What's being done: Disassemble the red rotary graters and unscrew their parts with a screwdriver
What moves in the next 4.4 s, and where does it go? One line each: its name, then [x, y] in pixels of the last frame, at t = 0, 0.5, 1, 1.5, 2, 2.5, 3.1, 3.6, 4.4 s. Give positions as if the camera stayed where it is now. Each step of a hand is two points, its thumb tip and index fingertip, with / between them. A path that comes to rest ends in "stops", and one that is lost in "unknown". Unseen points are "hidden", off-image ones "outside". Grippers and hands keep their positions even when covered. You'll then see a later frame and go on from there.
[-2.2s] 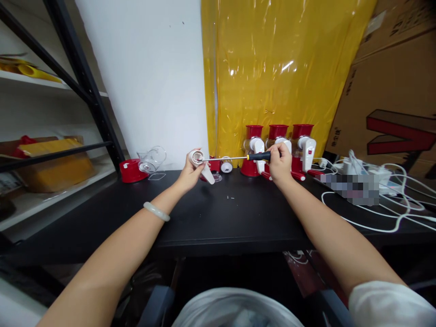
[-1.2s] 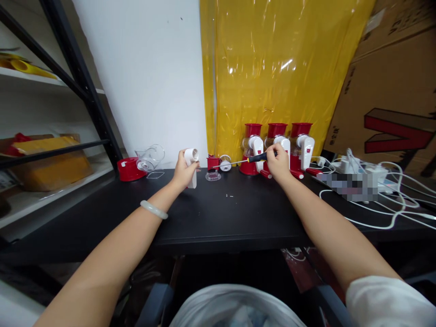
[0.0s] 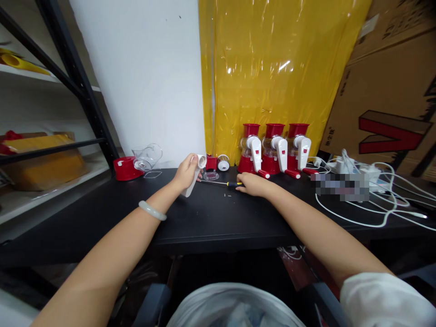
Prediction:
screwdriver with black and yellow handle: [223, 183] [239, 183] stops
white crank arm with red grip: [196, 173] [198, 168] [205, 166] [205, 165] [203, 165] [203, 164] [187, 163] [187, 174] [194, 164]
flat white crank cover: hidden hidden hidden hidden hidden hidden [211, 164] [211, 171] [204, 189]
left hand: [198, 155]/[201, 163] [201, 157]/[203, 157] [209, 165]/[206, 157] [208, 167]/[206, 156] [204, 167]/[204, 155] [202, 165]/[204, 155] [186, 153]/[191, 150] [185, 148]/[189, 157] [200, 169]/[200, 162]
right hand: [237, 189]/[238, 184] [209, 166]/[212, 172] [206, 160]/[211, 172] [208, 160]/[210, 171] [207, 162]/[210, 172] [207, 161]/[210, 172] [217, 157]/[219, 167] [213, 157]/[217, 168] [201, 189]/[203, 191]

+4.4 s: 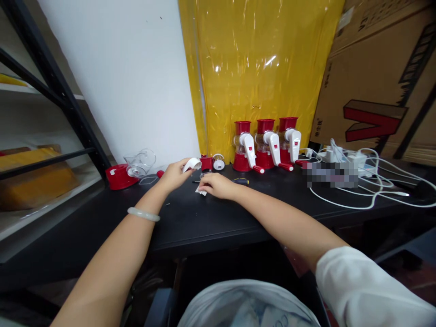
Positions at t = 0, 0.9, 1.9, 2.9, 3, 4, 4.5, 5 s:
white crank arm with red grip: [189, 166] [198, 168] [202, 173] [202, 176] stops
left hand: [195, 170]/[195, 164] [203, 177]/[204, 172] [209, 183]/[207, 167] [209, 177]/[207, 167] [209, 177]/[207, 168] [209, 177]/[208, 169] [208, 176]/[207, 169] [206, 176]/[206, 168]
right hand: [198, 190]/[200, 192] [206, 173]/[203, 172] [204, 177]/[205, 175] stops

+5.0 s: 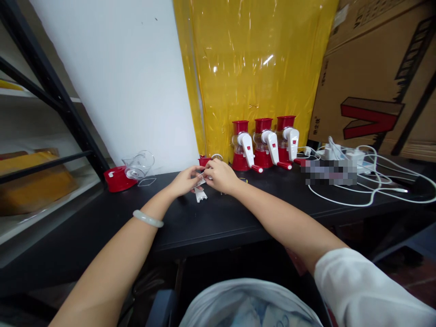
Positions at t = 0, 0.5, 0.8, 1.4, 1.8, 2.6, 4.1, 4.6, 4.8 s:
left hand: [204, 177]/[204, 169] [201, 178]/[204, 171] [201, 178]/[205, 171] [202, 181]/[206, 174] [205, 179]/[209, 173] [208, 181]/[212, 175] [214, 191]/[212, 172] stops
right hand: [205, 178]/[205, 176] [221, 185]/[217, 185] [226, 191]/[223, 191] [227, 193]/[225, 194] [213, 175]/[213, 168] [212, 181]/[213, 176] [211, 182]/[209, 174] [208, 182]/[210, 178] [209, 183]/[210, 181]

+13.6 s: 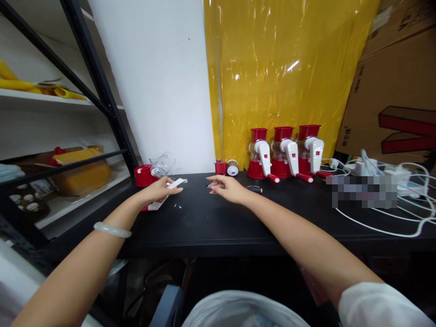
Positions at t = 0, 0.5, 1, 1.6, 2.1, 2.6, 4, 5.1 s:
screwdriver with black and yellow handle: [249, 188] [249, 188] [249, 188] [249, 188] [249, 188] [249, 188] [239, 167] [235, 170]
white crank arm with red grip: [157, 204] [157, 204] [157, 204] [162, 201] [163, 197] [165, 194] [162, 198] [162, 198]
flat white crank cover: [175, 184] [168, 188] [169, 188] [167, 189] [168, 188] [168, 188] [162, 191] hidden
small clear plastic cover: [220, 180] [220, 180] [220, 180] [220, 180] [220, 180] [220, 180] [222, 180] [192, 188]
left hand: [181, 185]/[175, 185] [171, 191]/[164, 195] [172, 193]/[164, 188] [170, 192]/[163, 186] [169, 194]/[164, 187] [168, 195]/[163, 191] [218, 182]/[217, 181] [185, 191]/[186, 192]
right hand: [211, 188]/[206, 181] [212, 189]/[206, 182] [211, 190]/[206, 184] [216, 182]/[213, 182] [230, 170]/[228, 171] [229, 171]/[228, 172] [244, 180]/[242, 172] [243, 178]/[240, 171]

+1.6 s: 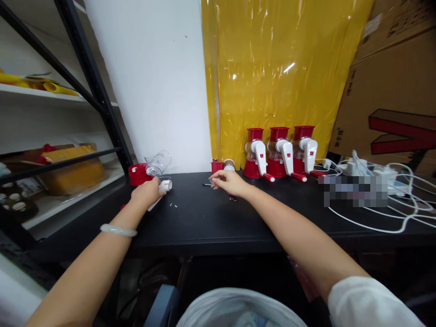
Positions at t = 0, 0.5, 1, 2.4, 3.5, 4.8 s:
screwdriver with black and yellow handle: [209, 185] [209, 185] [209, 185] [231, 165] [226, 168] [233, 185]
small clear plastic cover: [216, 179] [216, 179] [216, 179] [218, 180] [188, 188] [187, 187]
left hand: [166, 192]/[159, 185] [165, 194]/[159, 186] [164, 195]/[159, 191] [214, 181]/[213, 180] [181, 191]/[182, 191] [179, 190]/[179, 190]
right hand: [212, 181]/[209, 181] [226, 169]/[224, 170] [225, 170]/[224, 172] [240, 180]/[238, 172] [239, 178]/[236, 171] [243, 189]/[239, 181]

